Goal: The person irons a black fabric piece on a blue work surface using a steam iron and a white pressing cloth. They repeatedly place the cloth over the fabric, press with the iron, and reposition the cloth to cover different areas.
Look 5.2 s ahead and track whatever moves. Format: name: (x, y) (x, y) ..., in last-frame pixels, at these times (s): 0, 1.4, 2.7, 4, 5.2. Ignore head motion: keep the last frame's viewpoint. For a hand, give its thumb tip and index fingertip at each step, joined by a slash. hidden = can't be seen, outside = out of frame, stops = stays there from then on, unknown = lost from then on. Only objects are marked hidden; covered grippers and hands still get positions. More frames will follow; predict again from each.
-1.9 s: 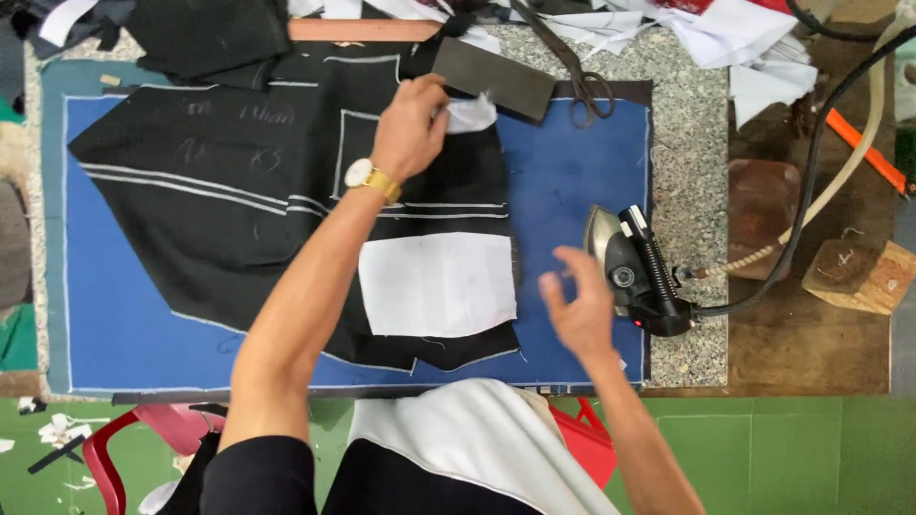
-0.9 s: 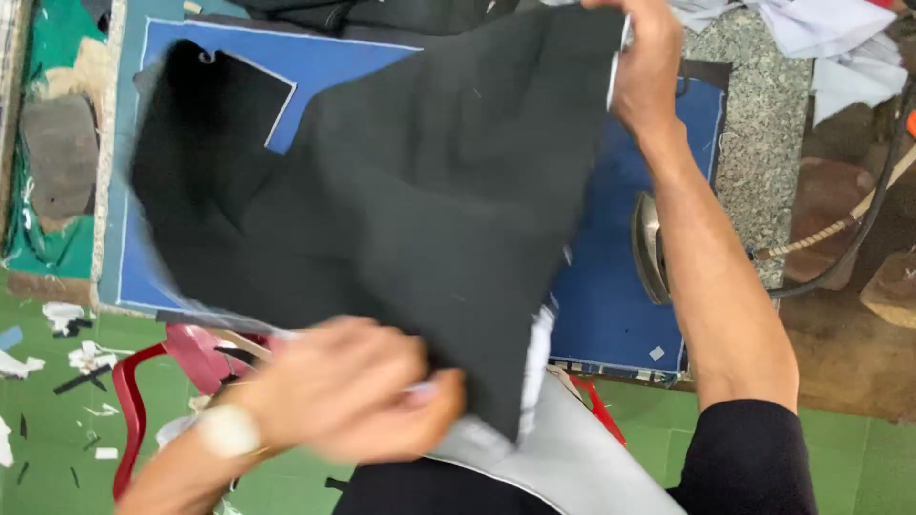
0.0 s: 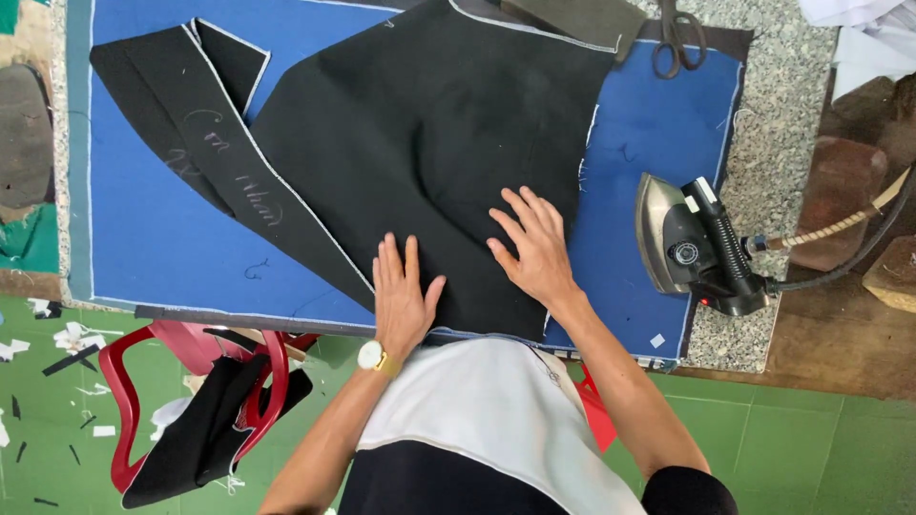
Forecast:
left hand: (442, 278)/(414, 240) (461, 206)/(457, 203) (447, 204)/(449, 202) (499, 290)/(486, 290) (467, 207)/(461, 212)
right hand: (490, 237)/(491, 211) (486, 238)/(487, 218) (456, 241)/(469, 176) (470, 247)/(468, 178) (462, 263)/(471, 182)

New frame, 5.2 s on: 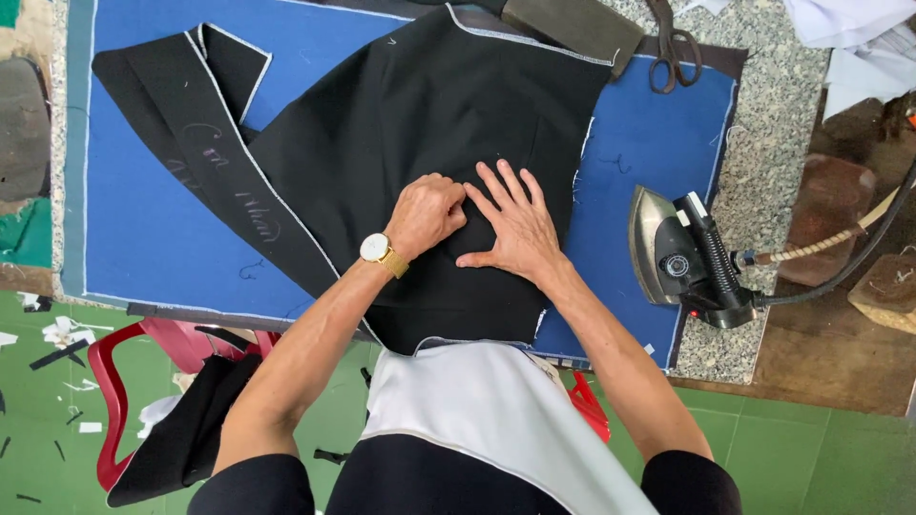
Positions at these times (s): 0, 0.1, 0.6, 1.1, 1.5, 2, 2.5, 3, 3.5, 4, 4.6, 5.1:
white pressing cloth: (844, 20) (844, 20) (844, 20) (844, 20) (844, 20) (844, 20) (844, 20) outside (858, 3) outside (631, 115) (599, 151)
left hand: (461, 211)/(456, 215) (481, 244)/(472, 246) (433, 246)/(437, 226) (477, 239)/(478, 195) (446, 211)/(441, 170) (473, 209)/(474, 168) (476, 210)/(471, 165) (496, 217)/(489, 171) (497, 213)/(490, 168) (529, 235)/(518, 188) unknown
right hand: (455, 267)/(466, 186) (457, 263)/(466, 183) (493, 235)/(513, 188) (510, 272)/(530, 226) (520, 255)/(539, 218) (481, 233)/(498, 187) (492, 226)/(509, 174) outside outside outside/(714, 9) (607, 173)/(610, 180) (627, 175)/(649, 153)

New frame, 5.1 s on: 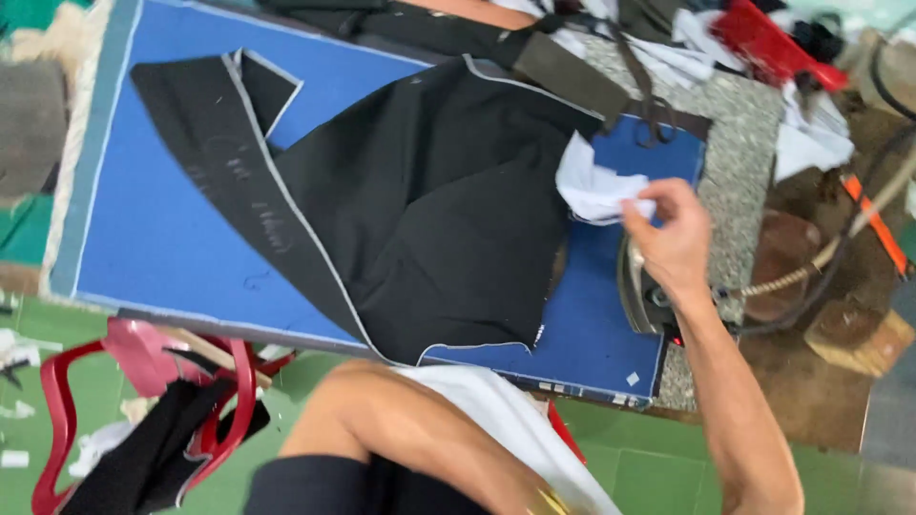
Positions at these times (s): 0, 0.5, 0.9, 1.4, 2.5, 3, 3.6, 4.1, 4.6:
white pressing cloth: (597, 186) (625, 276) (600, 269) (505, 179) (501, 231) (496, 232) stops
steam iron: (647, 293) (647, 293) (647, 293) (647, 293) (647, 293) (647, 293) (659, 285) (662, 290) (544, 243)
right hand: (621, 208)/(640, 191) (651, 237)/(651, 227) (637, 245)/(637, 236) (574, 128)/(559, 125) (595, 226)/(586, 217) (484, 250)/(499, 209) (660, 272)/(698, 240) (652, 268)/(668, 249) (501, 233)/(524, 214)

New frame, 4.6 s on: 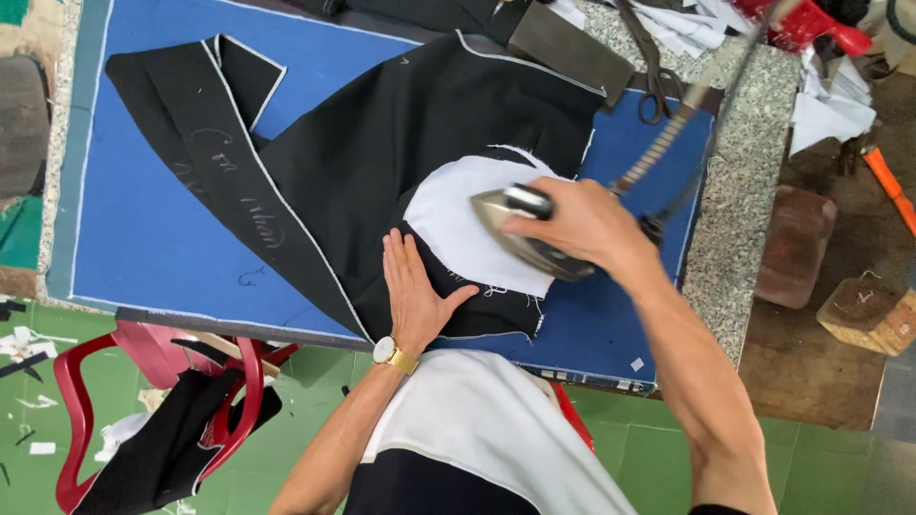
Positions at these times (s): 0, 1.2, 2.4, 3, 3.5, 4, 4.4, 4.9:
steam iron: (544, 232) (606, 240) (540, 240) (562, 265) (587, 274) (485, 222) (529, 227) (629, 298)
dark rectangular pressing block: (570, 53) (570, 53) (570, 53) (570, 69) outside (102, 242) (206, 214) (518, 226)
left hand: (478, 288)/(409, 235) (479, 290)/(408, 234) (475, 105)/(471, 79) (522, 73)/(567, 23) (402, 43)/outside (159, 345)/(189, 224) (258, 295)/(222, 208) (484, 252)/(525, 233)
right hand: (497, 225)/(522, 202) (577, 209)/(601, 215) (483, 240)/(501, 231) (511, 272)/(540, 270) (554, 265)/(585, 275) (416, 199)/(460, 202) (469, 204)/(507, 211) (606, 253)/(627, 283)

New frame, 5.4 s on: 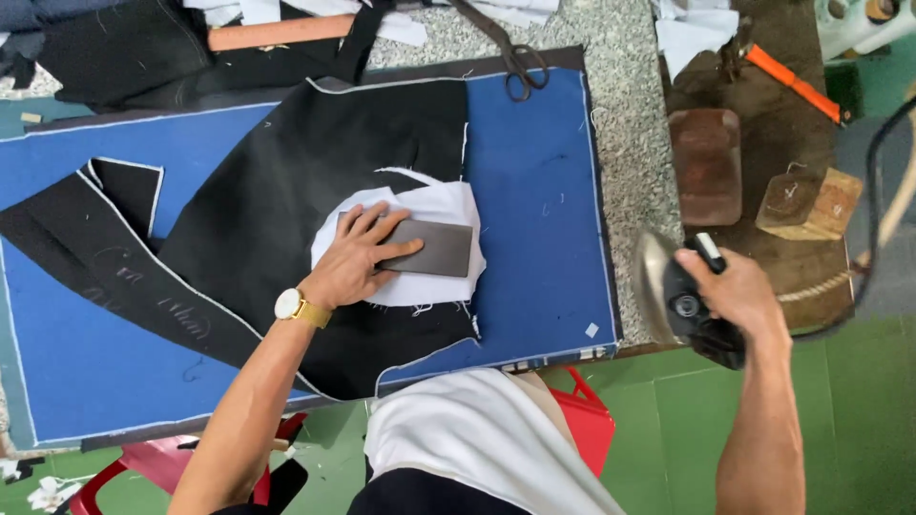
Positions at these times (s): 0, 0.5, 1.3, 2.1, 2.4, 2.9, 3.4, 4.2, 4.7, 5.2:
black fabric piece: (286, 236) (286, 236) (286, 236) (286, 236) (286, 236) (286, 236) (302, 247) (293, 278) stops
white pressing cloth: (404, 243) (404, 243) (404, 243) (415, 251) (451, 266) (561, 162) (584, 61) stops
steam iron: (691, 298) (747, 195) (723, 178) stops
dark rectangular pressing block: (408, 245) (412, 246) (438, 64) (432, 57) stops
left hand: (390, 274)/(421, 246) (400, 276)/(422, 244) (431, 92)/(453, 56) (392, 222)/(385, 209) (454, 305)/(461, 298) (376, 327)/(367, 307) (439, 313)/(428, 296) (406, 400)/(380, 401) (407, 290)/(375, 244) (406, 275)/(371, 235)
right hand: (683, 251)/(690, 277) (752, 138)/(762, 181) (726, 124)/(743, 141) (536, 222)/(532, 216) (466, 301)/(468, 251) (575, 175)/(572, 175) (467, 163)/(468, 149) (473, 227)/(466, 218) (400, 254)/(400, 212) (538, 158)/(538, 135)

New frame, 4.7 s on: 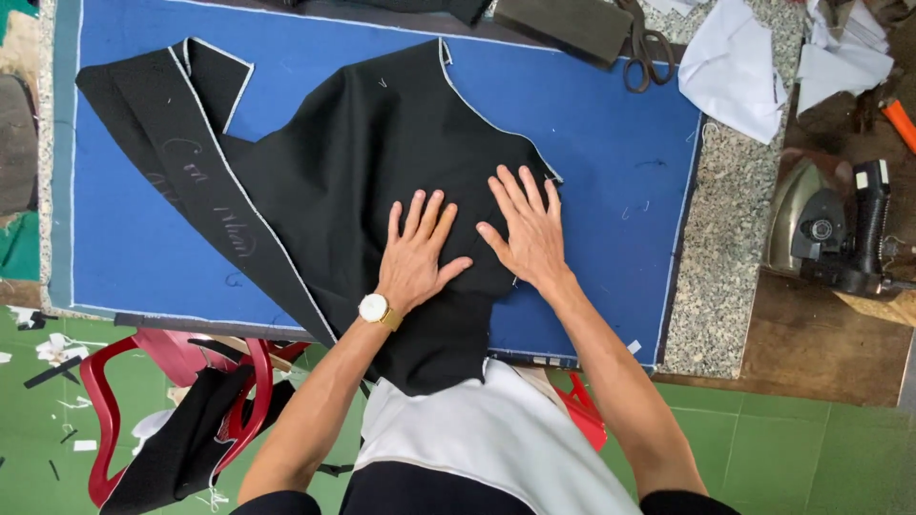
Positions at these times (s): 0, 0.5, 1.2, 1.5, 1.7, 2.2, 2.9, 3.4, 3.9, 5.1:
white pressing cloth: (730, 69) (730, 69) (724, 73) (702, 207) (636, 241) (543, 356) (472, 214) (466, 205) (477, 212) (477, 212)
steam iron: (830, 229) (830, 229) (830, 229) (830, 229) (830, 229) (830, 229) (830, 229) (830, 229) (830, 224) (745, 283)
left hand: (473, 259)/(453, 204) (477, 244)/(454, 194) (484, 233)/(459, 185) (480, 223)/(457, 174) (477, 224)/(462, 176) (523, 365)/(521, 358) (387, 284)/(382, 289) (464, 298)/(467, 288) (500, 270)/(491, 235) (477, 288)/(426, 242)
right hand: (478, 221)/(489, 178) (639, 159)/(650, 135) (730, 119)/(736, 102) (748, 167)/(736, 164) (680, 236)/(667, 225) (561, 358)/(549, 357) (579, 125)/(573, 125) (568, 152)/(551, 147) (827, 186)/(888, 162) (738, 241)/(755, 198)

